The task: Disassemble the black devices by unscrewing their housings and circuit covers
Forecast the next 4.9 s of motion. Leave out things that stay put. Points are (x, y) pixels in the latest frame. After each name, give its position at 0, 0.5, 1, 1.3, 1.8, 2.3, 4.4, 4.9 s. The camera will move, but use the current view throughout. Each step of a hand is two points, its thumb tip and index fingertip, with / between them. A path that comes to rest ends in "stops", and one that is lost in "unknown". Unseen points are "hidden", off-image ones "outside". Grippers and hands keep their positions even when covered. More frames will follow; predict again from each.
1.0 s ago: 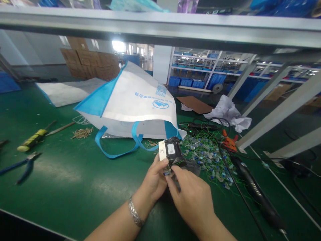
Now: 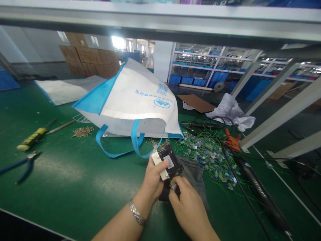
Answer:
black device housing: (168, 161) (168, 163) (164, 159) (163, 158) (161, 156) (170, 162) (162, 174) (162, 174)
blue-handled cutting pliers: (23, 164) (23, 164) (23, 164) (23, 164) (23, 164) (23, 164) (32, 166) (203, 233)
white cover with circuit board: (160, 166) (159, 167) (155, 163) (154, 162) (152, 162) (163, 166) hidden hidden
left hand: (169, 160)/(162, 153) (168, 160)/(162, 154) (163, 156)/(162, 152) (161, 154)/(160, 151) (159, 153)/(159, 151) (169, 156)/(172, 160) (34, 174)/(29, 187) unknown
right hand: (174, 188)/(171, 188) (170, 188)/(169, 198) (182, 177)/(180, 166) (179, 178)/(179, 174) (185, 174)/(179, 173) (200, 174)/(188, 172) unknown

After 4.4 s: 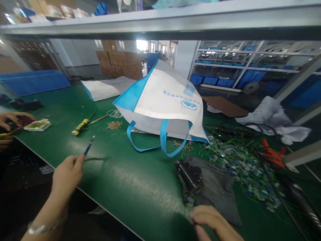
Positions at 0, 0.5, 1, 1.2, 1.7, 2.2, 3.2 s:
blue-handled cutting pliers: (87, 149) outside outside outside (212, 238) (213, 237) outside

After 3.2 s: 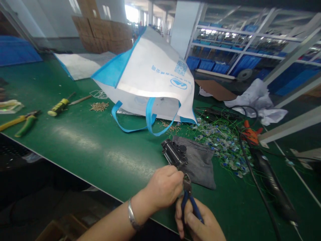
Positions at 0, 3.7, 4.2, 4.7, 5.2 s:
black device housing: (175, 154) (175, 154) (175, 154) (172, 155) (194, 146)
blue-handled cutting pliers: (189, 199) hidden (144, 182) (104, 140) (105, 143)
white cover with circuit board: hidden hidden hidden (159, 152) (182, 143)
left hand: (182, 179)/(180, 185) (176, 181)/(182, 170) (143, 177)/(144, 188) (109, 135)/(107, 131) (199, 162)/(185, 134)

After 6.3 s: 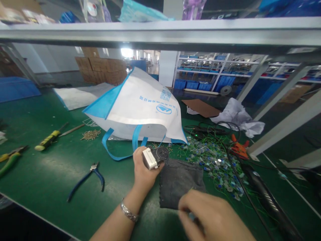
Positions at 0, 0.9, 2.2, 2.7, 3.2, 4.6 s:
black device housing: (156, 157) (158, 159) (174, 177) (191, 188) (185, 183) (183, 183)
black electric screwdriver: (266, 197) (266, 197) (259, 186) (273, 184) (255, 181) (209, 182)
white cover with circuit board: (149, 159) (149, 164) (163, 182) (181, 185) hidden hidden
left hand: (160, 161)/(146, 148) (160, 158)/(155, 151) (169, 174)/(168, 160) (191, 199)/(187, 171) (179, 192)/(177, 176) (173, 200)/(177, 177)
right hand: (185, 208)/(184, 220) (165, 177)/(163, 183) (260, 195)/(257, 182) (268, 180)/(278, 181) (245, 167)/(256, 144) (203, 177)/(209, 159)

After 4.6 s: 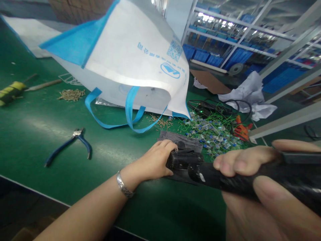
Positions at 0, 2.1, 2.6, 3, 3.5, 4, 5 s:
black device housing: (184, 159) (178, 154) (176, 153) (189, 157) (191, 159) (190, 157) (184, 140)
black electric screwdriver: (258, 177) hidden hidden hidden (261, 126) (280, 102) (288, 160)
white cover with circuit board: hidden (169, 151) (167, 150) (173, 144) (177, 144) (180, 149) (189, 160)
left hand: (170, 174)/(178, 153) (180, 178)/(182, 167) (176, 175)/(182, 165) (180, 165)/(183, 156) (178, 166)/(184, 161) (177, 167)/(184, 159) (188, 148)/(181, 144)

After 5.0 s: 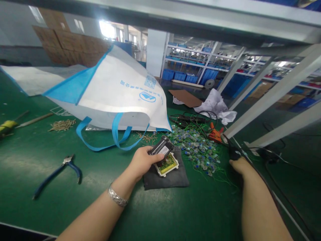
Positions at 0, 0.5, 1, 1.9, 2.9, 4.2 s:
black device housing: (161, 149) (154, 147) (155, 146) (156, 145) (151, 146) (148, 142)
black electric screwdriver: (222, 150) (232, 164) stops
white cover with circuit board: (167, 165) (167, 165) (167, 165) (167, 165) (167, 165) (164, 157)
left hand: (165, 155)/(161, 153) (148, 143)/(152, 144) (147, 141)/(153, 143) (152, 146)/(157, 143) (148, 141)/(150, 144) (157, 164)/(166, 161)

